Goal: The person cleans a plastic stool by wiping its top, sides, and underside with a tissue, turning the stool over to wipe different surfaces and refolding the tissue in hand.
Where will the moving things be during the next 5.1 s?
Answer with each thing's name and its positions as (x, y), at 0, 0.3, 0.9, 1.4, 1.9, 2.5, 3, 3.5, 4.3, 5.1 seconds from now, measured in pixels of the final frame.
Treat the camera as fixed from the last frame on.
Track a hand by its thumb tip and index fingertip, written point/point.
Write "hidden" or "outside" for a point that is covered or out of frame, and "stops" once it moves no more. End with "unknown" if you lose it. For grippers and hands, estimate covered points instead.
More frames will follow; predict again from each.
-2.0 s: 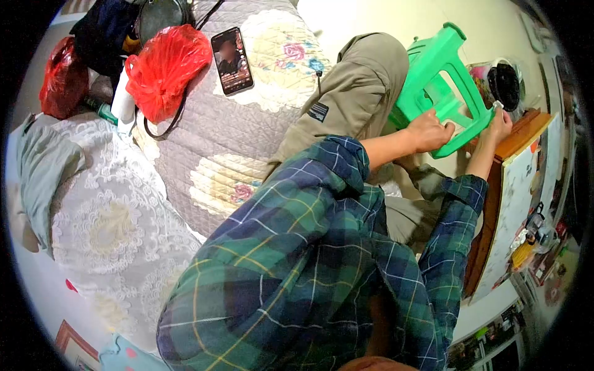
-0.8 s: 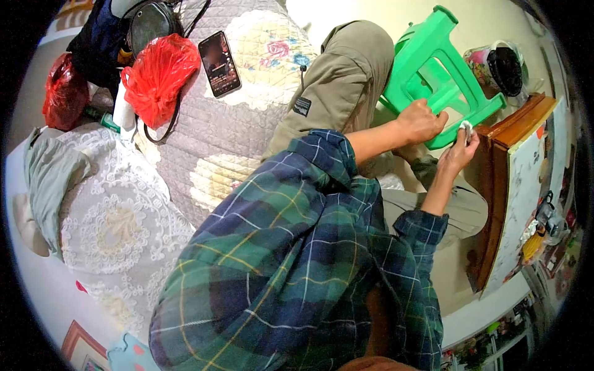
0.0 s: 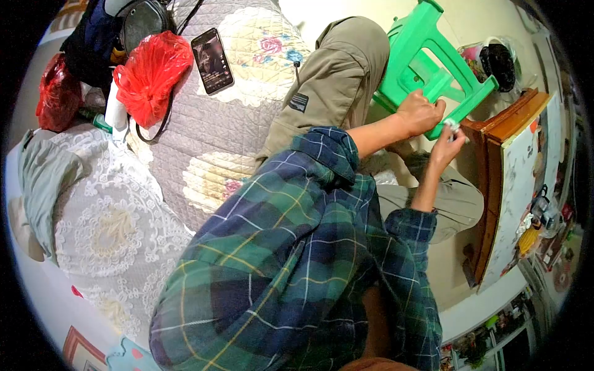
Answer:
green plastic stool: (427, 68) (427, 66) (425, 65) (426, 65) (434, 80) (449, 104) (447, 101) (442, 103) (436, 89) (434, 93)
white tissue: (451, 124) (462, 111) (469, 102) (436, 138) (450, 157) (482, 159) (434, 117) (434, 110) (447, 98) (455, 114)
left hand: (432, 114)/(431, 111) (432, 113)/(432, 109) (434, 112)/(433, 107) (433, 112)/(432, 108) (446, 73)/(444, 72) (420, 63)/(425, 80) (423, 67)/(424, 83) (428, 71)/(409, 89) (439, 87)/(439, 94) (442, 115)/(443, 110)
right hand: (448, 123)/(453, 127) (458, 109)/(463, 114) (466, 100)/(471, 106) (431, 139)/(436, 143) (452, 157)/(460, 154) (478, 158)/(489, 151) (433, 118)/(449, 99) (438, 116)/(450, 93) (448, 100)/(468, 78) (454, 113)/(483, 102)

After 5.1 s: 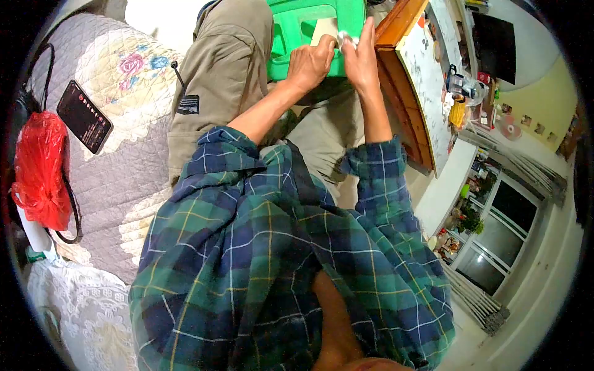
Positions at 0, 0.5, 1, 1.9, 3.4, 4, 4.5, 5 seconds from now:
green plastic stool: (316, 30) (310, 27) (330, 27) (316, 34) (310, 40) (316, 22) (314, 19) (314, 26)
white tissue: (345, 39) (358, 65) (369, 92) (365, 76) (326, 40) (309, 55) (302, 55) outside
left hand: (332, 46)/(330, 41) (327, 42)/(324, 40) (330, 33)/(325, 37) (278, 11)/(274, 13) (294, 24)/(277, 26) (289, 22)/(275, 21) (272, 17)/(277, 28) (273, 16)/(278, 21)
right hand: (344, 39)/(371, 18) outside (373, 92)/(380, 77) (369, 78)/(373, 74) (338, 45)/(336, 43) (311, 63)/(310, 58) (308, 65)/(305, 57) (299, 0)/outside

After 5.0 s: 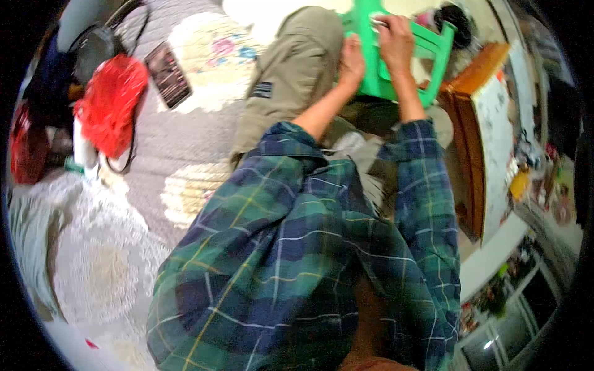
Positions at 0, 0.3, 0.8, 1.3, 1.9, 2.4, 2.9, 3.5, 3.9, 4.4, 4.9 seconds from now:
white tissue: (377, 20) (375, 83) (379, 11) (376, 42) (376, 50) (379, 14) (362, 13) (391, 45) (417, 46) (407, 42) (379, 18)
left hand: (358, 38)/(362, 44) (354, 38)/(356, 42) (355, 40)/(356, 42) (356, 48)/(351, 40) (358, 48)/(352, 41) (362, 49)/(359, 43) (359, 63)/(357, 47) (355, 58)/(349, 48) (358, 52)/(351, 45) (356, 51)/(349, 42) (358, 48)/(354, 44)
right hand: (382, 27)/(381, 23) (379, 88)/(380, 83) (382, 11)/(385, 6) (380, 40)/(380, 38) (384, 47)/(384, 43) (385, 15)/(385, 10) (368, 6)/outside (400, 43)/(400, 37) (423, 44)/(423, 41) (415, 38)/(416, 34) (383, 16)/(383, 14)

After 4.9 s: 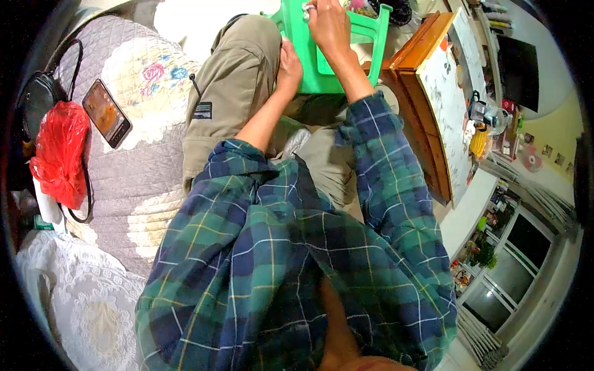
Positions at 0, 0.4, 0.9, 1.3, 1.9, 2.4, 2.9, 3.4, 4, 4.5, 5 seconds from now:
green plastic stool: (331, 45) (331, 46) (330, 50) (334, 50) (332, 50) (331, 48) (329, 47) (325, 55) (323, 54) (321, 56) (325, 53)
white tissue: (307, 11) (307, 36) (367, 85) (382, 73) (385, 37) (382, 37) (379, 39) (339, 84) (352, 87) (354, 83) (314, 82)
left hand: (290, 45)/(286, 41) (288, 48)/(279, 38) (284, 38)/(284, 40) (300, 36)/(292, 36) (314, 39)/(284, 31) (311, 38)/(284, 32) (315, 39)/(282, 32) (313, 40)/(283, 34) (311, 41)/(279, 34) (308, 40)/(281, 34) (305, 37)/(281, 31)
right hand: (312, 9)/(312, 6) (311, 38)/(310, 33) (384, 88)/(374, 72) (382, 78)/(384, 68) (384, 39)/(388, 36) (380, 40)/(384, 39) (383, 37)/(386, 36) (345, 89)/(346, 86) (358, 80)/(356, 77) (357, 76)/(356, 73) (325, 77)/(326, 75)

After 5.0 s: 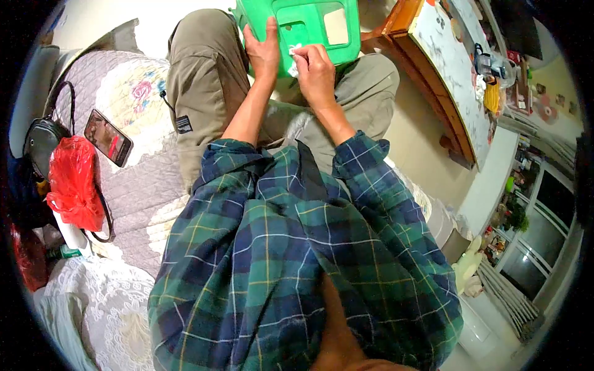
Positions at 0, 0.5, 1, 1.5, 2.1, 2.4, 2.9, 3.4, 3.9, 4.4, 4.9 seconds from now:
green plastic stool: (299, 30) (298, 25) (300, 25) (303, 26) (294, 20) (291, 17) (300, 20) (314, 24) (311, 27) (310, 24) (309, 21)
white tissue: (294, 60) outside outside (350, 39) outside outside outside outside outside (370, 21) (354, 2)
left hand: (272, 19)/(251, 21) (253, 20)/(261, 32) (260, 16)/(261, 26) (269, 27)/outside (258, 36)/(266, 38) (251, 34)/(258, 32) (265, 28)/(269, 39) (273, 28)/(275, 42) (271, 31)/(275, 43) (273, 31)/(274, 44) (286, 30)/(273, 40)
right hand: (304, 52)/(305, 51) outside outside (353, 37)/(355, 32) outside outside outside (322, 4)/outside outside (363, 31)/(361, 22) (351, 2)/(358, 0)

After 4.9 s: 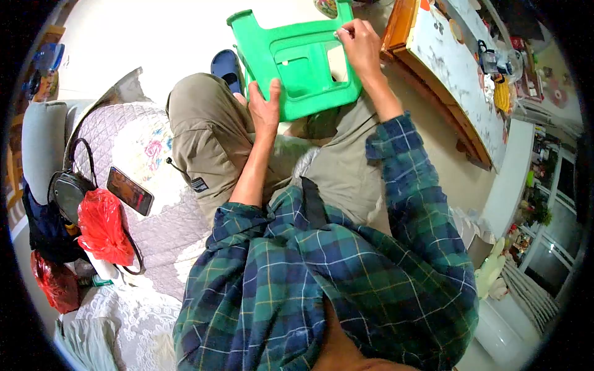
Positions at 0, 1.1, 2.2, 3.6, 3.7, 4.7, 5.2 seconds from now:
green plastic stool: (297, 65) (294, 65) (290, 64) (308, 81) (299, 80) (292, 79) (288, 79)
white tissue: (340, 33) (340, 35) (299, 33) (330, 99) (319, 102) (262, 90) (246, 52)
left hand: (275, 80)/(265, 89) (282, 82)/(258, 84) (285, 82)/(262, 87) (271, 89)/(266, 82) (262, 88)/(273, 89) (244, 85)/(262, 96) (246, 86)/(262, 96)
right hand: (337, 35)/(344, 31) (346, 34)/(356, 23) (303, 34)/(306, 31) (330, 93)/(327, 87) (318, 99)/(316, 95) (265, 82)/(270, 79) (250, 48)/(254, 46)

